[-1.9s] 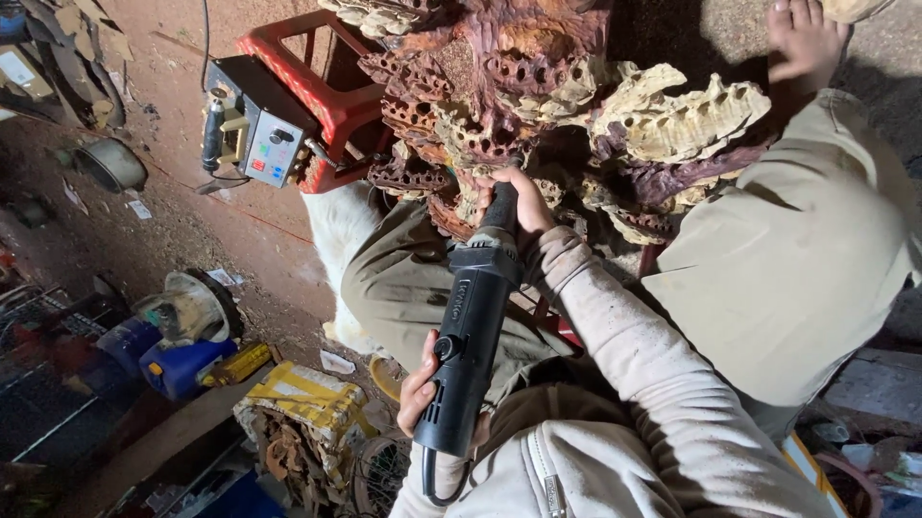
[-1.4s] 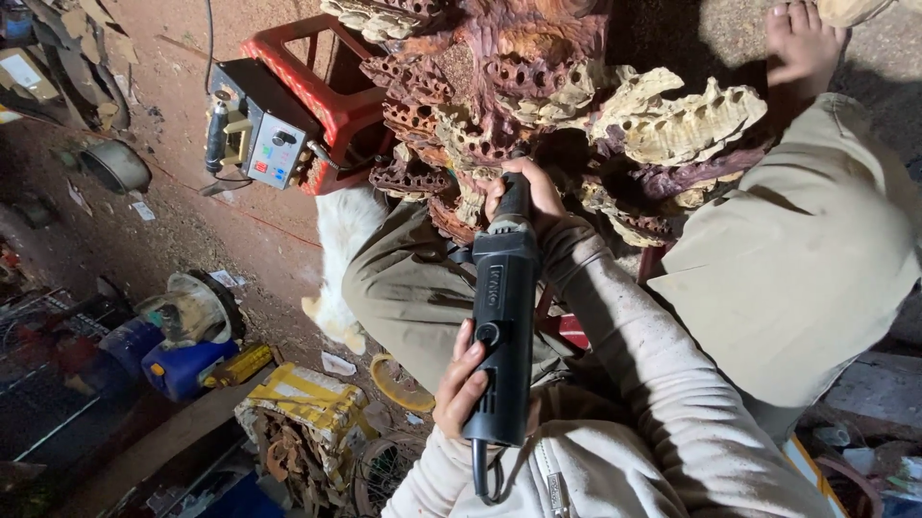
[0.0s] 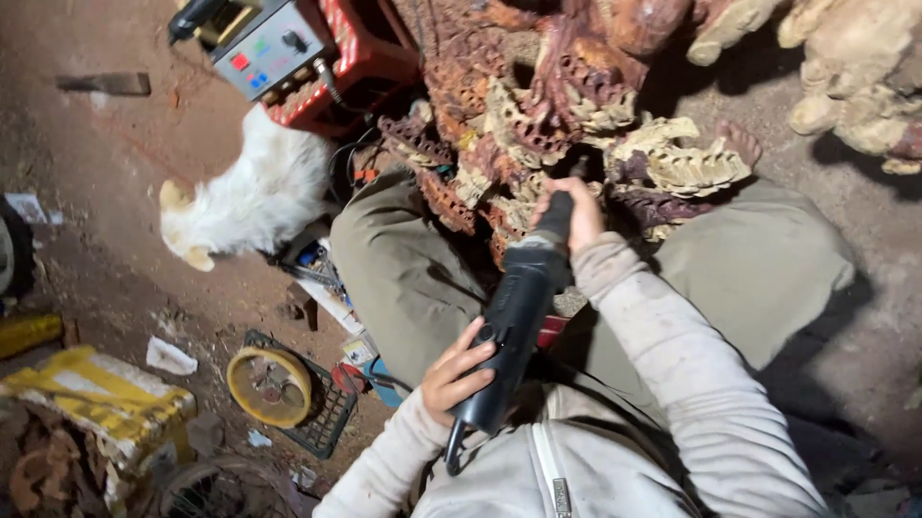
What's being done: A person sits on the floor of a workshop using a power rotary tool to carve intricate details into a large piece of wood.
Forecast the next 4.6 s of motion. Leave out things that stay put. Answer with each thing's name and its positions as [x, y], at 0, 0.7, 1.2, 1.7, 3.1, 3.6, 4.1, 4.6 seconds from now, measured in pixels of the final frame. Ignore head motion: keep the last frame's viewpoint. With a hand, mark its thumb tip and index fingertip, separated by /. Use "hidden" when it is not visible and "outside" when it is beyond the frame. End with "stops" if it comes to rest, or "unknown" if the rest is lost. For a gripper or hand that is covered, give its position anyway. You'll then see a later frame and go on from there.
black rotary die grinder: [521, 299] [512, 291] [511, 294] [504, 316] [510, 315] [517, 317] [529, 311] [518, 289]
left hand: [485, 403]/[497, 375] [513, 382]/[492, 359] [478, 404]/[493, 371] [466, 448]/[486, 390] [485, 442]/[495, 397] [490, 442]/[503, 399] [516, 405]/[524, 398] [504, 383]/[497, 371]
right hand: [554, 178]/[547, 190] [535, 178]/[525, 171] [531, 175]/[518, 182] [528, 186]/[513, 192] [526, 185]/[520, 192] [534, 180]/[531, 191] [552, 174]/[537, 181] [547, 166]/[531, 166]

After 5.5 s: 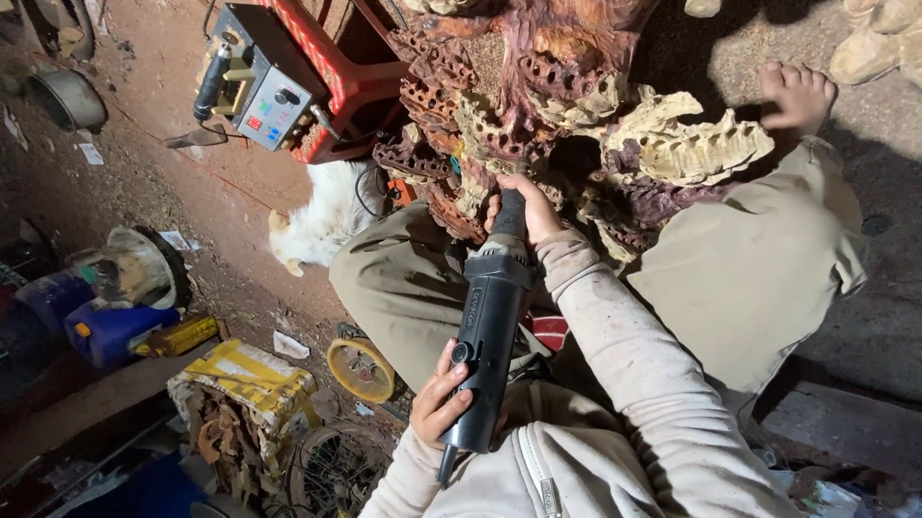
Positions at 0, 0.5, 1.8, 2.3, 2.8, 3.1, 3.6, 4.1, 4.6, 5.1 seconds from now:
left hand: [502, 410]/[474, 391] [502, 409]/[475, 391] [491, 398]/[480, 390] [501, 396]/[484, 387] [485, 400]/[477, 395] [487, 402]/[474, 396] [497, 403]/[474, 393] [484, 400]/[474, 396] [493, 399]/[474, 392] [499, 404]/[481, 395]

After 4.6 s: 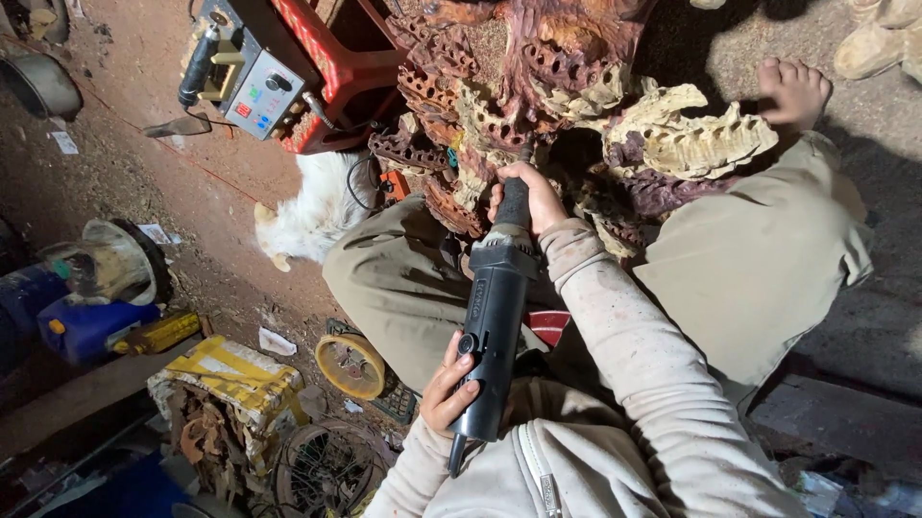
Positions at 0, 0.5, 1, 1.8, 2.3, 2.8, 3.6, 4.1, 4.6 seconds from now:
right hand: [508, 168]/[501, 172] [520, 174]/[501, 167] [522, 168]/[503, 172] [518, 174]/[504, 166] [524, 167]/[505, 169] [528, 169]/[508, 172] [533, 172]/[524, 172] stops

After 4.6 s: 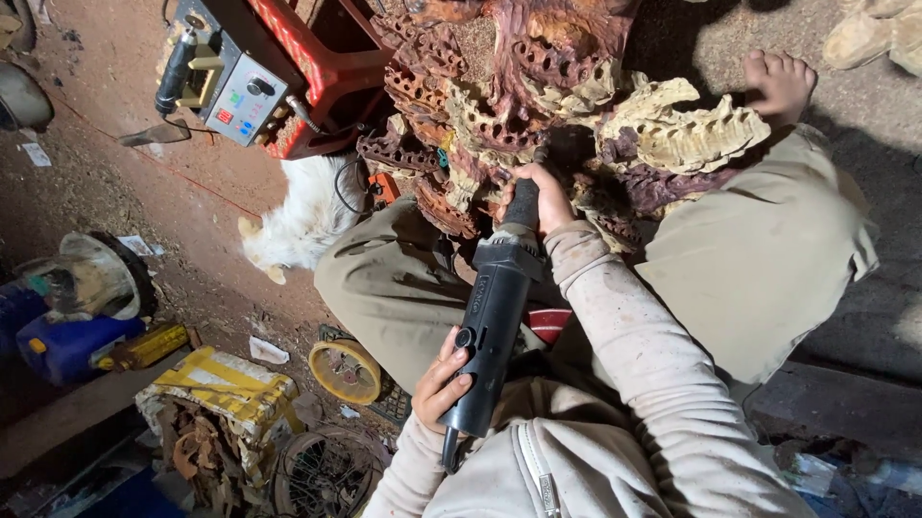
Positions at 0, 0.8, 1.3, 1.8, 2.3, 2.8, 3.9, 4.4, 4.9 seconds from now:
left hand: [496, 394]/[474, 378] [495, 387]/[481, 373] [486, 391]/[478, 375] [489, 385]/[480, 379] [495, 388]/[492, 370] [493, 406]/[484, 384] [487, 393]/[480, 382] [493, 389]/[484, 376] [497, 381]/[487, 370]

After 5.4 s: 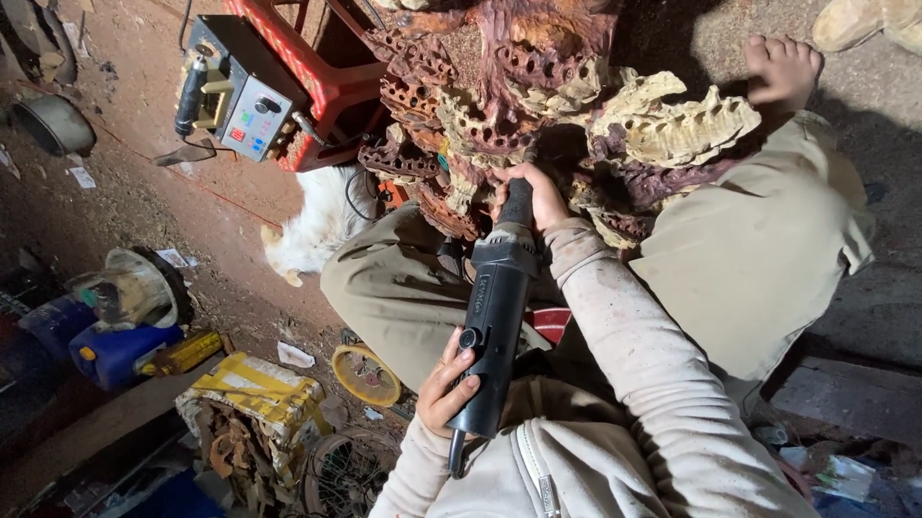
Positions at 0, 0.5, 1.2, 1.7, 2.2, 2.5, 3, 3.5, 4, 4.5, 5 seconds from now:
black rotary die grinder: [497, 296] [500, 296] [498, 295] [499, 297] [496, 296] [488, 308] [497, 325] [483, 341] [420, 317] [416, 287] [421, 280]
left hand: [492, 392]/[481, 379] [488, 384]/[483, 377] [496, 393]/[480, 380] [495, 396]/[481, 380] [494, 398]/[479, 375] [484, 409]/[464, 395] [484, 413]/[476, 410] [464, 432]/[457, 425] [425, 422]/[379, 398] [411, 394]/[365, 366] [416, 388]/[369, 361]
right hand: [515, 169]/[495, 169] [517, 171]/[497, 171] [517, 170]/[495, 170] [512, 172]/[498, 170] [520, 170]/[499, 169] [516, 181]/[496, 169] [517, 189]/[498, 189] [506, 206]/[492, 208] [438, 180]/[436, 181] [448, 153]/[449, 158] [453, 151]/[452, 159]

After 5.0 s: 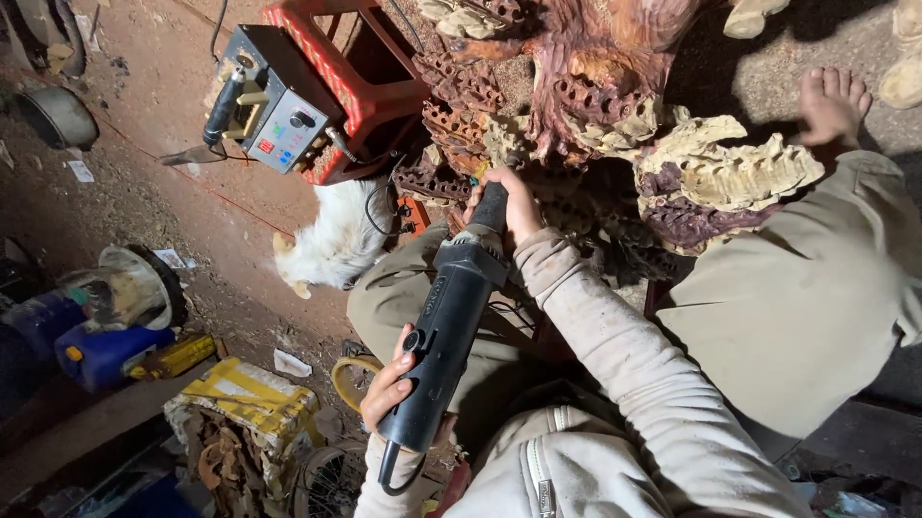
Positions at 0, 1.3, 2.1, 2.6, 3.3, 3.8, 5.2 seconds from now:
black rotary die grinder: [455, 302] [467, 318] [475, 322] [477, 314] [479, 315] [476, 314] [467, 310]
left hand: [449, 415]/[406, 386] [477, 430]/[429, 411] [492, 429]/[449, 412] [497, 422]/[453, 404] [504, 416]/[460, 408] [494, 408]/[458, 403] [452, 399]/[441, 398]
right hand: [490, 173]/[486, 180] [483, 184]/[478, 184] [485, 185]/[480, 186] [481, 181]/[474, 182] [473, 181]/[469, 189] [474, 180]/[472, 190] [475, 171]/[471, 185]

